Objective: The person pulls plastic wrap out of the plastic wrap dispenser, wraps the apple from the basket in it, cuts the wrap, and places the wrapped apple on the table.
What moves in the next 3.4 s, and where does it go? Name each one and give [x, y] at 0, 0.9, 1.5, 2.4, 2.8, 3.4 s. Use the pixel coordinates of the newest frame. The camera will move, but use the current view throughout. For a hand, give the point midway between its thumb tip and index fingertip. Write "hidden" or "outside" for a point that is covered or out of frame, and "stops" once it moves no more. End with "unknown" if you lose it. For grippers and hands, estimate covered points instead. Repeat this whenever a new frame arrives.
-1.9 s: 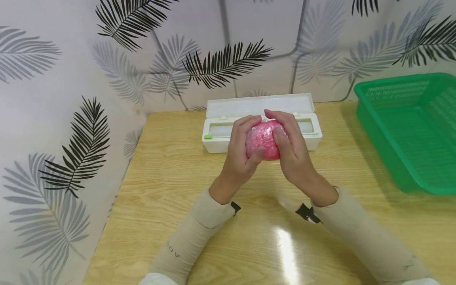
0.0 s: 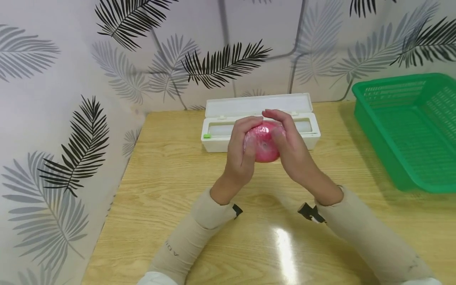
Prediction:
red apple in plastic wrap: [265, 142] [266, 138] [257, 135] [260, 150] [259, 155] hidden
left hand: [258, 131] [258, 127] [252, 133] [253, 151] [254, 156] unknown
right hand: [265, 122] [270, 124] [263, 135] [265, 150] [261, 155] unknown

